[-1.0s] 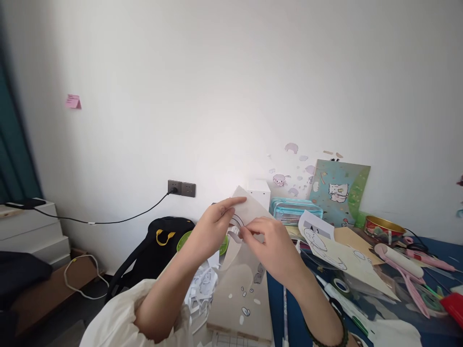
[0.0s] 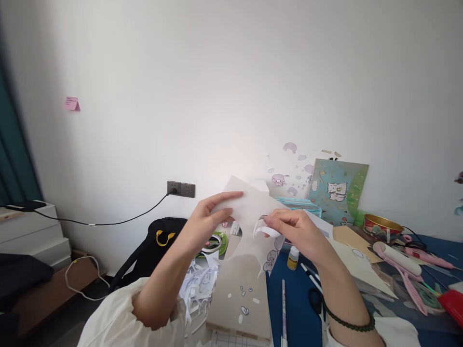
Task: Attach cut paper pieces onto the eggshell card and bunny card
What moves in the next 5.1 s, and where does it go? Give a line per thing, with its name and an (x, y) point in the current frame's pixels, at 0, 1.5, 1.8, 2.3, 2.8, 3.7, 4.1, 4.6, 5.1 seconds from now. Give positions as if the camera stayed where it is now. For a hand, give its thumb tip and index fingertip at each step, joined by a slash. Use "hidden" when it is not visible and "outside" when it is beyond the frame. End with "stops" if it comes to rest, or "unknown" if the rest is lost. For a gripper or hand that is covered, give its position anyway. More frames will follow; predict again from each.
white paper sheet with cartoon drawings: (253, 224) (255, 198) (249, 187) (261, 194) (262, 219) (261, 230) (261, 229) (258, 229) (257, 224)
curved white paper strip with black outline: (266, 229) (351, 187) (291, 197) (259, 217) (266, 206) (265, 214) (265, 213) (259, 216) (263, 208)
left hand: (237, 206)/(244, 194) (245, 205)/(231, 184) (236, 199)/(226, 185) (236, 201)/(235, 189) (252, 209)/(251, 196) (253, 209)/(253, 200) (249, 206)/(250, 199) (244, 203)/(245, 198) (250, 208)/(248, 200)
right hand: (266, 216)/(273, 238) (319, 192)/(332, 176) (276, 201)/(287, 183) (256, 206)/(255, 210) (261, 204)/(254, 211) (277, 198)/(260, 211) (278, 198)/(258, 211) (258, 211)/(255, 212) (266, 207)/(259, 213)

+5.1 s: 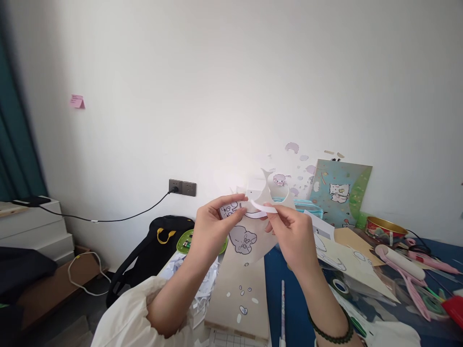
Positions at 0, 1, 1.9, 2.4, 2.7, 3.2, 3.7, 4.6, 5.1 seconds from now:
white paper sheet with cartoon drawings: (257, 224) (262, 232) (264, 233) (253, 228) (259, 223) (257, 226) (259, 223) (258, 204) (257, 202)
curved white paper strip with black outline: (263, 208) (264, 214) (263, 213) (262, 203) (259, 218) (281, 246) (273, 240) (260, 233) (260, 231)
left hand: (249, 207)/(248, 199) (252, 211)/(246, 199) (251, 209)/(245, 201) (247, 207)/(246, 197) (249, 210)/(247, 189) (249, 207)/(251, 197) (244, 206)/(248, 192) (241, 201)/(236, 186) (244, 206)/(237, 188)
right hand: (266, 207)/(258, 213) (278, 203)/(280, 208) (278, 202)/(281, 208) (256, 212)/(271, 189) (260, 207)/(274, 189) (269, 216)/(272, 244) (261, 210)/(266, 236) (258, 205)/(259, 231) (260, 205)/(260, 230)

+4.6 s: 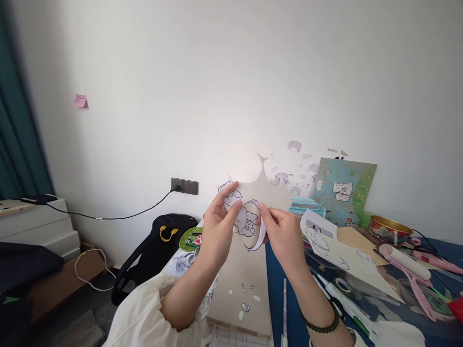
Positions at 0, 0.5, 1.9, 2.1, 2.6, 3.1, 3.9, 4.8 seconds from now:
white paper sheet with cartoon drawings: (259, 202) (259, 200) (257, 200) (257, 200) (257, 202) (251, 197) (252, 199) (258, 215)
curved white paper strip with black outline: (261, 231) (261, 229) (265, 231) (265, 231) (259, 229) (250, 223) (247, 215) (260, 228)
left hand: (242, 200)/(237, 185) (246, 204)/(238, 187) (241, 201)/(234, 185) (241, 202)/(235, 185) (240, 200)/(233, 186) (237, 198)/(226, 185) (235, 195)/(220, 182) (243, 202)/(243, 189)
right hand: (260, 204)/(261, 229) (262, 203)/(261, 229) (259, 206)/(263, 232) (258, 207)/(263, 232) (255, 214)/(256, 235) (249, 216)/(251, 233) (257, 224)/(264, 250) (264, 221)/(268, 229)

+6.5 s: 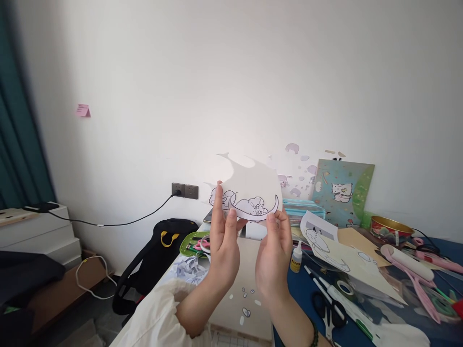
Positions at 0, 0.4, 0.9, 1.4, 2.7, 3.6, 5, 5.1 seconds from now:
white paper sheet with cartoon drawings: (250, 188) (249, 188) (246, 187) (260, 187) (247, 242) (249, 243) (252, 250) (253, 251)
curved white paper strip with black outline: (257, 217) (257, 219) (254, 219) (285, 222) (270, 275) (259, 284) (257, 293) (256, 295)
left hand: (232, 211)/(218, 188) (229, 208)/(216, 187) (231, 208)/(220, 189) (233, 213)/(233, 207) (239, 272)/(250, 262) (249, 286)/(250, 260) (246, 293)/(255, 269) (246, 293)/(255, 269)
right hand: (272, 216)/(266, 212) (271, 216)/(265, 214) (271, 216)/(264, 213) (291, 220)/(284, 224) (257, 286)/(271, 275) (260, 283)/(271, 262) (272, 263)/(261, 268) (271, 263)/(261, 268)

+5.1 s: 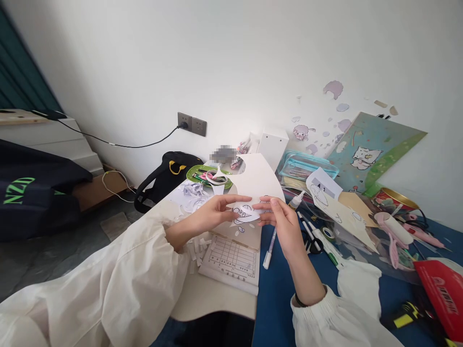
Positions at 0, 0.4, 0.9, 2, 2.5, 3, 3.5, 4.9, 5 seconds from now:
white paper sheet with cartoon drawings: (255, 185) (253, 182) (253, 186) (257, 189) (257, 186) (258, 185) (257, 184) (235, 173) (236, 173)
curved white paper strip with black outline: (251, 218) (250, 216) (249, 216) (260, 218) (259, 215) (259, 215) (259, 214) (225, 253) (234, 245)
left hand: (243, 215)/(254, 200) (244, 212)/(251, 196) (243, 214)/(251, 197) (245, 221)/(254, 197) (246, 219)/(249, 187) (247, 218)/(249, 183) (247, 217)/(249, 183) (232, 193)/(227, 180) (234, 193)/(229, 181)
right hand: (273, 197)/(260, 200) (269, 200)/(261, 202) (259, 209)/(259, 209) (274, 200)/(275, 200) (272, 201)/(270, 205) (271, 200)/(270, 205) (269, 202)/(270, 203) (236, 237)/(221, 220) (238, 228)/(240, 207)

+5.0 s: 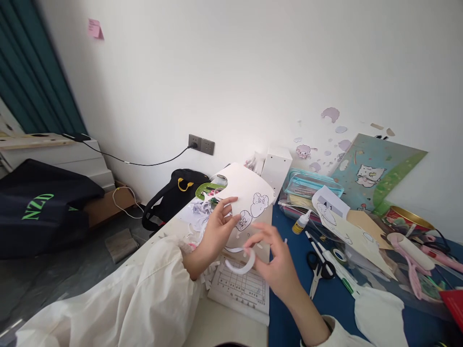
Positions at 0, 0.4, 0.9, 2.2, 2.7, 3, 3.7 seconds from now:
white paper sheet with cartoon drawings: (245, 193) (265, 202) (269, 223) (258, 212) (255, 209) (265, 209) (263, 212)
curved white paper strip with black outline: (245, 267) (290, 220) (277, 233) (260, 223) (237, 215) (250, 222) (251, 221)
left hand: (243, 213)/(238, 201) (251, 231)/(253, 209) (257, 245)/(262, 206) (250, 219)/(240, 194) (243, 213)/(235, 190) (250, 222)/(244, 196) (242, 224)/(243, 196)
right hand: (248, 249)/(250, 227) (288, 217)/(283, 218) (282, 220)/(273, 224) (267, 229)/(265, 212) (261, 235)/(256, 231) (250, 239)/(251, 236) (254, 235)/(254, 239)

